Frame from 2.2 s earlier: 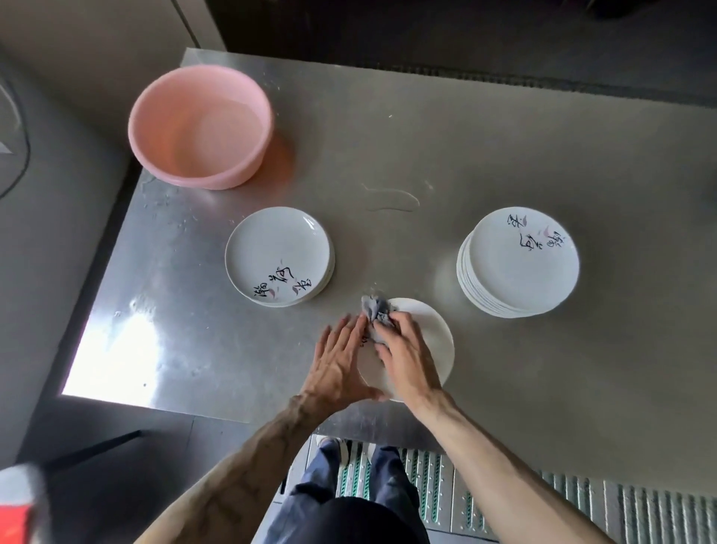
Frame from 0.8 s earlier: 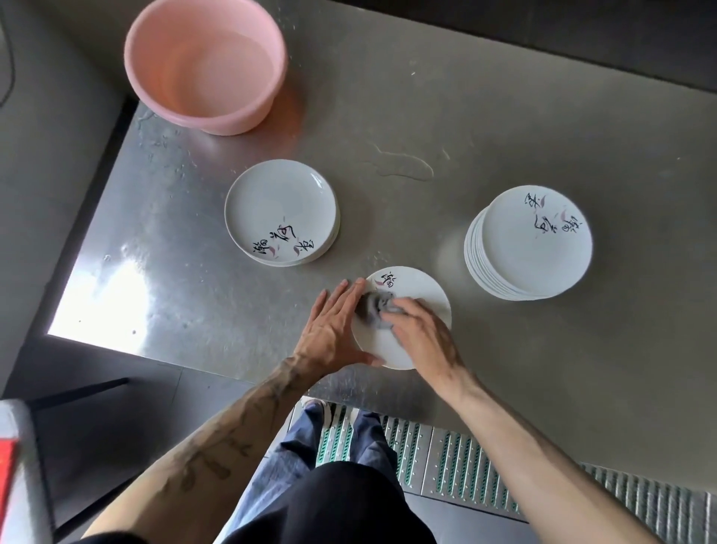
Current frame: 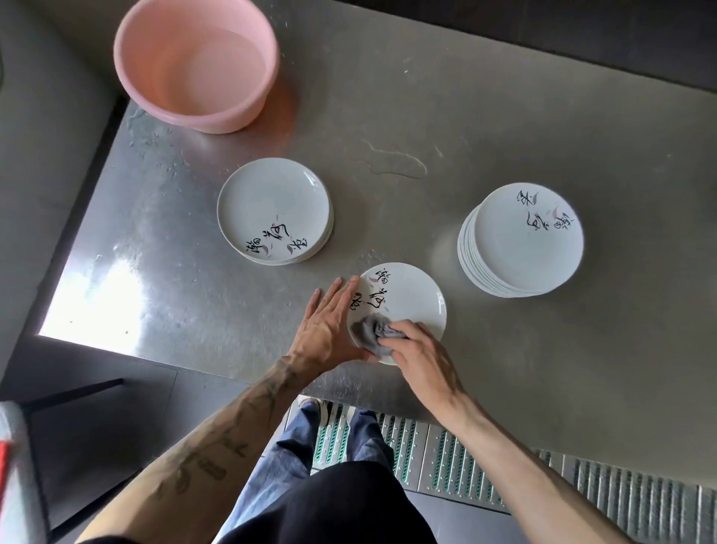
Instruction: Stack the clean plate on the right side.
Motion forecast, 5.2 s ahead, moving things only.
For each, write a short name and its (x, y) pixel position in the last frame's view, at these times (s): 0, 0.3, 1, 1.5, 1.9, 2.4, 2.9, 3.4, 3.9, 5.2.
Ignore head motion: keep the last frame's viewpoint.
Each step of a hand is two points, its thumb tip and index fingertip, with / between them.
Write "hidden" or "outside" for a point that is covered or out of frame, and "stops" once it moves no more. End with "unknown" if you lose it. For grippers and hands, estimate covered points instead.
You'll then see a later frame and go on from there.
white plate with black calligraphy: (397, 313) (395, 313) (398, 314) (398, 316) (400, 314) (399, 314) (402, 310) (405, 299) (419, 290) (439, 258)
gray cleaning cloth: (374, 333) (369, 332) (369, 330) (405, 303) (407, 321) (396, 331) (419, 332) (456, 338) (449, 249) (390, 199)
left hand: (379, 360)/(351, 276) (374, 359)/(352, 276) (376, 361)/(354, 276) (375, 362)/(355, 276) (376, 361)/(354, 276) (380, 362)/(354, 276) (382, 358)/(355, 277) (382, 337)/(402, 311) (407, 288)/(412, 298) (380, 251)/(412, 252)
right hand: (397, 354)/(383, 339) (387, 353)/(373, 337) (386, 356)/(371, 336) (428, 332)/(410, 315) (431, 348)/(416, 332) (419, 355)/(403, 345) (418, 357)/(419, 337) (453, 353)/(460, 335) (455, 284)/(453, 256) (439, 253)/(411, 201)

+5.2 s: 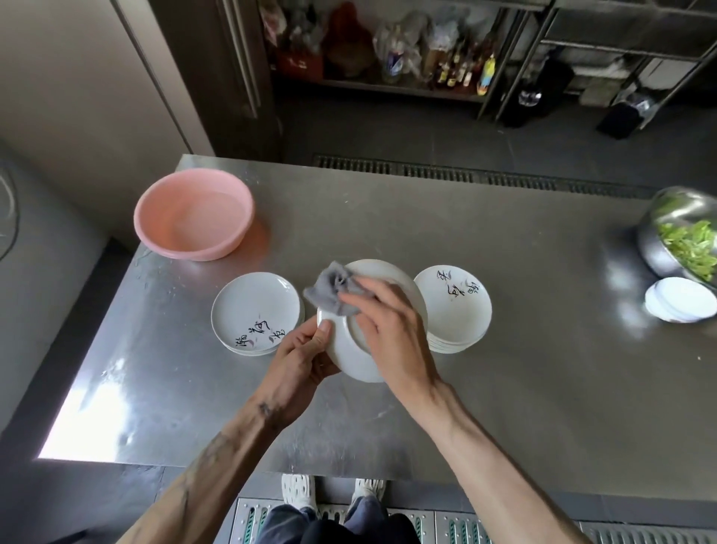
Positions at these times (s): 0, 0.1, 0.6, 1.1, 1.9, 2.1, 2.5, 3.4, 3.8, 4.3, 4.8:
white plate with black calligraphy: (371, 321) (370, 319) (367, 315) (351, 305) (343, 296) (342, 291) (343, 293) (357, 310) (357, 311) (342, 297) (351, 298)
gray cleaning cloth: (334, 288) (333, 299) (355, 294) (345, 330) (331, 317) (323, 312) (394, 289) (365, 256) (365, 256) (379, 316) (345, 288)
left hand: (332, 321)/(355, 320) (329, 320)/(351, 318) (327, 319)/(350, 316) (313, 315)/(338, 306) (307, 309)/(330, 299) (308, 305)/(328, 296) (300, 304)/(321, 293) (311, 313)/(335, 305) (309, 313)/(333, 305) (300, 306)/(320, 294) (311, 304)/(332, 296)
right hand: (371, 318)/(346, 288) (372, 324)/(348, 298) (380, 329)/(361, 300) (373, 360)/(358, 336) (349, 351)/(342, 324) (341, 345)/(331, 319) (405, 316)/(397, 291) (389, 277)/(374, 256) (385, 270)/(368, 254) (382, 336)/(376, 313) (359, 315)/(346, 289)

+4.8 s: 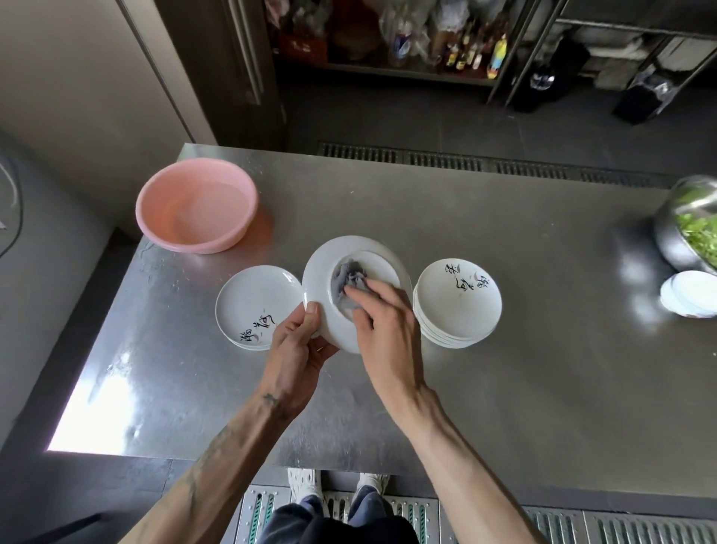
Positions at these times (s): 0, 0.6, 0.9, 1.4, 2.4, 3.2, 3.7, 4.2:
white plate with black calligraphy: (357, 294) (358, 295) (379, 305) (417, 296) (461, 298) stops
white plate with black calligraphy: (259, 305) (259, 305) (259, 305) (259, 305) (259, 305) (259, 305) (262, 306) (344, 349)
gray cleaning cloth: (351, 284) (400, 288) (423, 281) (469, 279) (506, 317) (411, 316) (381, 336) (372, 338)
left hand: (316, 301)/(337, 292) (320, 304)/(342, 296) (350, 309)/(367, 316) (409, 319)/(418, 305) (451, 329)/(419, 279) (271, 326)/(262, 311) (234, 327)/(212, 312) (304, 356)/(307, 326)
right hand: (366, 312)/(352, 285) (407, 311)/(404, 289) (427, 271)/(428, 292) (467, 285)/(473, 285) (499, 323)/(505, 311) (411, 319)/(412, 309) (382, 336)/(384, 323) (374, 348)/(374, 333)

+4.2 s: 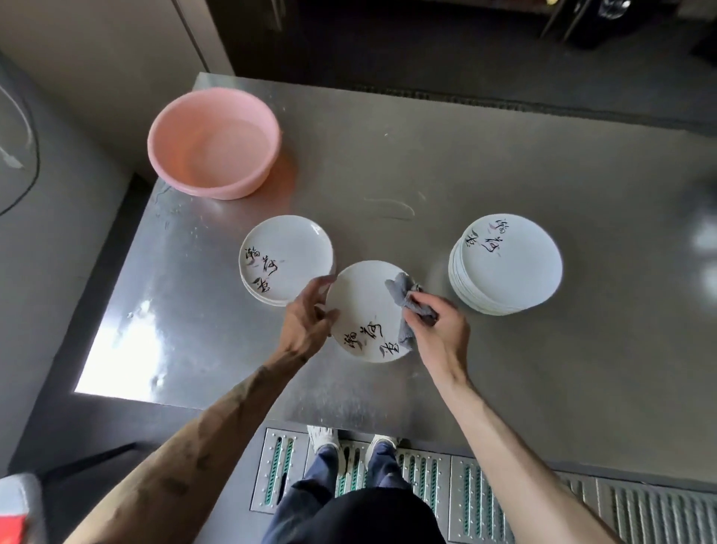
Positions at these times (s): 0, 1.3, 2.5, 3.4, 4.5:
white plate with black calligraphy: (374, 311) (396, 339) (398, 333) (402, 336) (404, 337)
gray cleaning cloth: (408, 301) (391, 302) (405, 293) (379, 351) (385, 344)
left hand: (331, 316)/(335, 283) (382, 374)/(354, 309) (385, 368)/(356, 306) (386, 373)/(360, 308) (388, 372)/(362, 309)
right hand: (408, 311)/(410, 295) (394, 330)/(390, 305) (417, 322)/(410, 298) (400, 371)/(385, 355) (404, 367)/(387, 351)

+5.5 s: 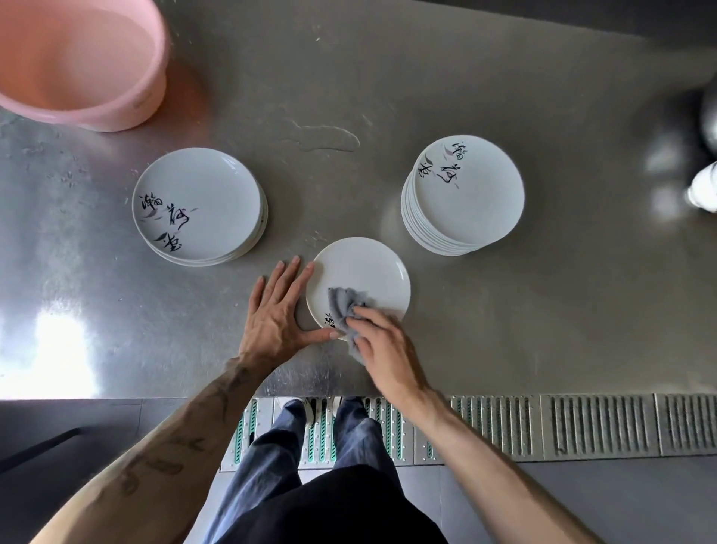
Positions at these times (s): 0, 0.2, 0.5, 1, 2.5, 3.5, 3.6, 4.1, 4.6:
white plate with black calligraphy: (358, 289) (359, 290) (360, 288) (363, 289) (368, 270) (358, 254) (348, 239) (362, 229) (345, 218)
gray cleaning cloth: (348, 313) (345, 320) (387, 293) (380, 321) (341, 196) (377, 181) (406, 193) (380, 175) (289, 224)
left hand: (339, 333)/(307, 262) (339, 334)/(307, 263) (344, 333)/(311, 261) (346, 331)/(320, 269) (323, 259)/(346, 269) (305, 266)/(328, 254) (293, 257)/(317, 249) (308, 255)/(333, 246) (291, 254)/(314, 238)
right hand: (354, 346)/(348, 320) (359, 343)/(346, 324) (416, 320)/(393, 297) (377, 358)/(375, 328) (388, 229)/(359, 188) (399, 199)/(396, 162) (418, 212)/(418, 179) (387, 222)/(381, 178) (332, 275)/(313, 235)

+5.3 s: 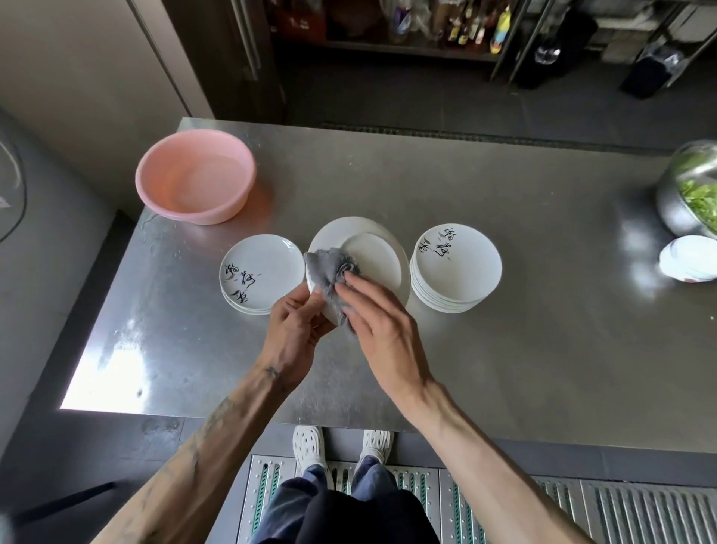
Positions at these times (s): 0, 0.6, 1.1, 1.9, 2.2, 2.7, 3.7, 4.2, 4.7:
white plate with black calligraphy: (357, 273) (345, 257) (349, 259) (356, 275) (374, 285) (394, 266) (462, 250) (465, 259) (462, 262)
gray cleaning cloth: (330, 274) (358, 281) (347, 282) (411, 262) (392, 230) (431, 229) (516, 250) (513, 268) (522, 274)
left hand: (325, 289)/(342, 284) (315, 275)/(333, 266) (315, 279)/(336, 271) (315, 290)/(334, 281) (338, 286)/(352, 289) (370, 266)/(380, 278) (435, 281)/(421, 232) (443, 294)/(426, 236) (438, 297)/(423, 237)
right hand: (357, 304)/(348, 279) (365, 315)/(365, 291) (362, 313)/(360, 287) (419, 270)/(414, 258) (403, 233)/(392, 220) (440, 225)/(433, 228) (509, 268)/(514, 262) (508, 279)/(510, 266) (520, 283)/(522, 271)

